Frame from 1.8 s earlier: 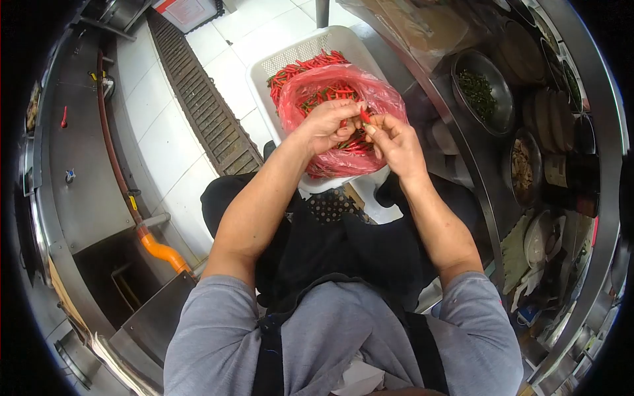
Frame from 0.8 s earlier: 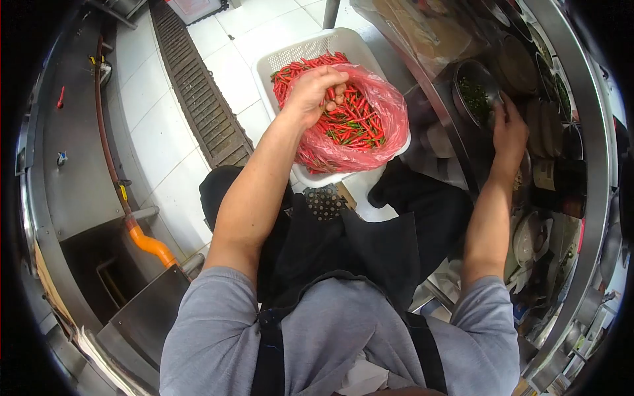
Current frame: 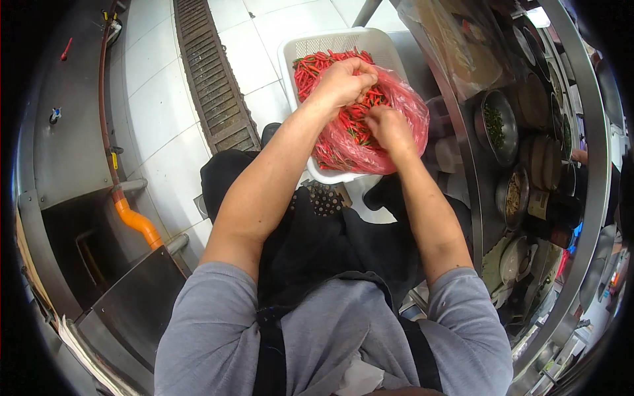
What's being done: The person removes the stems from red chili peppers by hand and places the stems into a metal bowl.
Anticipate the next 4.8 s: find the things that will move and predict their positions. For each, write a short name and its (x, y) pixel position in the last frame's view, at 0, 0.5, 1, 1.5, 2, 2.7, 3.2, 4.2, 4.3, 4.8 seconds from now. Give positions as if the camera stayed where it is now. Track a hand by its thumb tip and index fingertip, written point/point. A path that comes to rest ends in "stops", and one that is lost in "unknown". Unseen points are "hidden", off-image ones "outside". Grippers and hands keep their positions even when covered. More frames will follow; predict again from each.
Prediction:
handful of red chili peppers: (359, 87) (383, 114) (372, 108) (377, 117) (381, 125) (399, 141) (397, 135) hidden hidden hidden
left hand: (377, 76)/(376, 75) (400, 103)/(391, 109) (388, 96)/(387, 102) (378, 127)/(373, 121) (387, 128)/(383, 122) (403, 138)/(403, 134) (405, 139)/(400, 138) (400, 138)/(397, 147) (401, 139)/(397, 147) (387, 46)/(388, 40)
right hand: (368, 116)/(370, 114) (399, 120)/(397, 121) (411, 119)/(413, 110) (475, 128)/(479, 123) (395, 119)/(392, 123) (416, 129)/(413, 134) (422, 141)/(422, 129) (419, 163)/(413, 152) (420, 171)/(414, 162) (519, 145)/(524, 139)

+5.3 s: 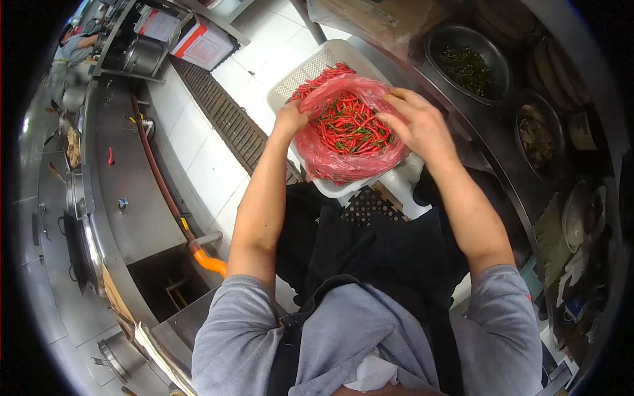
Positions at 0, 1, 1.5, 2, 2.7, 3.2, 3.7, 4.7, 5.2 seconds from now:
left hand: (310, 110)/(304, 102) (300, 107)/(298, 106) (304, 105)/(295, 91) (332, 81)/(331, 82) (345, 74)/(349, 84) (349, 79)/(350, 85) (332, 144)/(312, 120) (342, 177)/(344, 172) (337, 114)/(336, 106)
right hand: (383, 116)/(388, 93) (371, 91)/(365, 90) (381, 97)/(376, 96) (377, 99)/(382, 75) (386, 130)/(392, 113) (405, 112)/(399, 117) (399, 121)/(391, 122) (370, 156)/(372, 141) (377, 140)/(375, 136)

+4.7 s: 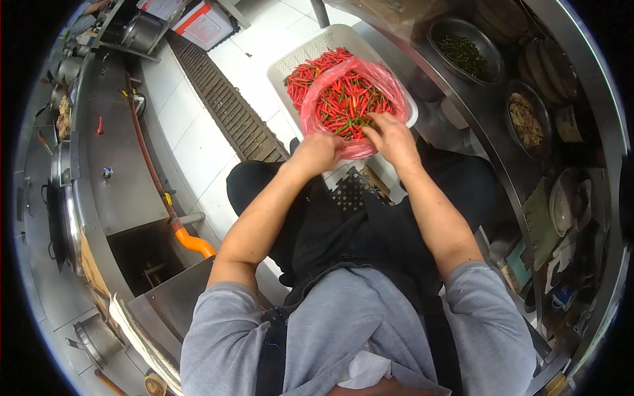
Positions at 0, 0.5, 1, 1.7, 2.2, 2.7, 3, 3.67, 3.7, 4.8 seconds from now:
handful of red chili peppers: hidden hidden (351, 95) (360, 91) (352, 93) (313, 71) (302, 67) (335, 83) (334, 84) (315, 74)
left hand: (338, 147)/(340, 143) (338, 85)/(338, 78) (354, 86)/(354, 92) (361, 79)/(366, 80) (358, 81)/(363, 84) (318, 60)/(322, 64) (307, 59)/(308, 62) (338, 82)/(336, 86) (341, 85)/(340, 90) (322, 61)/(323, 68)
right hand: (368, 126)/(371, 112) (374, 113)/(373, 110) (366, 92)/(366, 95) (374, 91)/(372, 93) (368, 98)/(367, 96) (469, 46)/(473, 34) (385, 75)/(386, 70) (349, 91)/(350, 93) (348, 91)/(349, 93) (418, 50)/(421, 46)

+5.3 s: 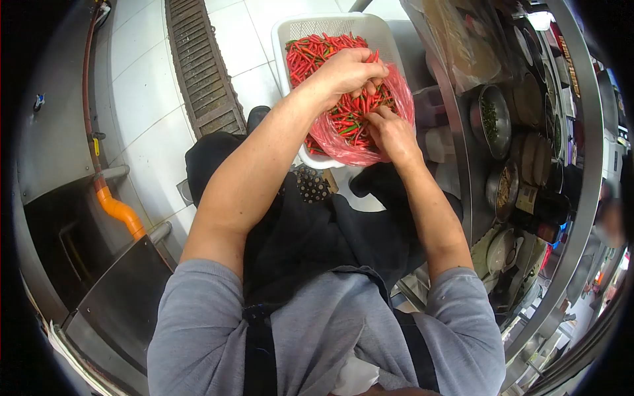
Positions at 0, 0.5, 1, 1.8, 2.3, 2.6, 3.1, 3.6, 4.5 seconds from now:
handful of red chili peppers: (371, 69) (375, 86) (377, 98) (389, 106) (389, 105) (396, 105) (372, 68) (370, 71) (380, 103)
left hand: (387, 69)/(382, 72) (388, 88)/(383, 89) (392, 88)/(389, 91) (401, 110)/(398, 110) (401, 113)/(399, 109) (407, 115)/(410, 109) (390, 61)/(391, 60) (388, 69)/(384, 65) (397, 95)/(394, 99)
right hand: (373, 123)/(366, 114) (396, 112)/(394, 114) (389, 111)/(386, 109) (413, 110)/(410, 106) (411, 113)/(404, 113) (432, 122)/(425, 118) (517, 123)/(519, 121) (363, 128)/(362, 121) (397, 120)/(390, 117)

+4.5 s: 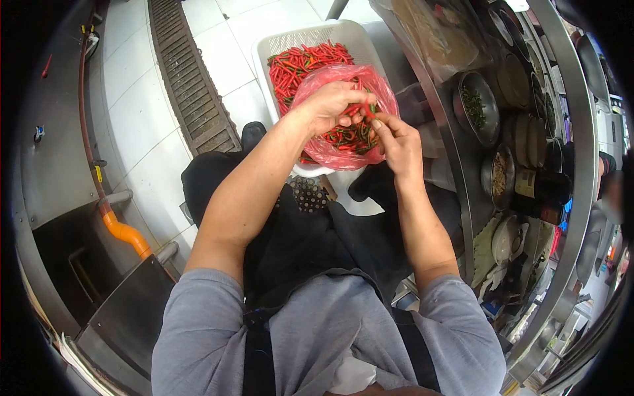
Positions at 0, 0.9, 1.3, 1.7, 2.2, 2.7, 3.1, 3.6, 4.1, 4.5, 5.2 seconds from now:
handful of red chili peppers: (357, 106) (355, 113) (334, 83) (334, 84) (335, 85) (355, 102) (355, 102) (342, 90) (332, 81) (332, 79) (354, 107)
left hand: (372, 95)/(370, 100) (374, 102)/(369, 109) (342, 63)/(347, 71) (344, 62)/(344, 71) (350, 71)/(345, 77) (370, 101)/(367, 99) (369, 100)/(366, 99) (353, 69)/(355, 75) (341, 60)/(339, 64) (344, 64)/(338, 68) (371, 95)/(368, 98)
right hand: (376, 120)/(369, 119) (374, 131)/(372, 123) (496, 107)/(501, 99) (351, 127)/(348, 114) (369, 117)/(370, 113) (382, 114)/(378, 113) (369, 115)/(366, 114) (459, 110)/(460, 105) (357, 119)/(357, 105) (351, 122)/(354, 119) (379, 117)/(378, 117)

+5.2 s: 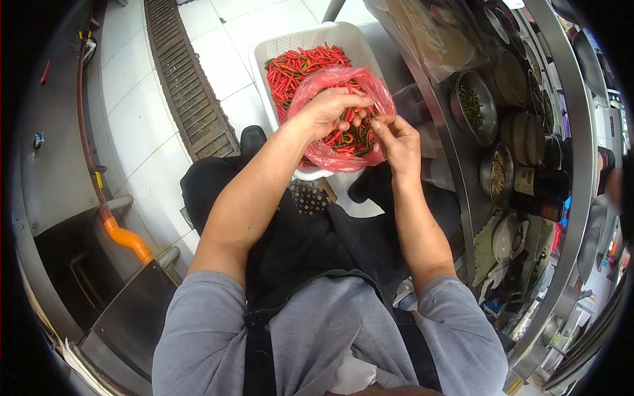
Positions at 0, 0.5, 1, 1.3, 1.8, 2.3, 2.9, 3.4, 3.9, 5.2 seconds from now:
handful of red chili peppers: (352, 110) (352, 103) (333, 91) (334, 91) (338, 91) (338, 92) (336, 105) (350, 113) (345, 113) (323, 71)
pair of red chilies with green stems: hidden hidden hidden hidden hidden (371, 128) (402, 97) (366, 100) (378, 100) hidden
left hand: (368, 98)/(365, 101) (368, 96)/(363, 100) (347, 72)/(350, 80) (348, 74)/(345, 78) (353, 80)/(350, 82) (353, 83)/(350, 85) (346, 106)/(348, 105) (367, 102)/(365, 107) (360, 95)/(364, 99) (339, 52)/(338, 57)
right hand: (377, 119)/(375, 119) (367, 121)/(365, 118) (503, 109)/(503, 106) (480, 110)/(482, 102) (376, 153)/(378, 145) (382, 131)/(384, 129) (392, 113)/(389, 112) (371, 120)/(366, 119) (373, 116)/(367, 116) (384, 115)/(378, 114)

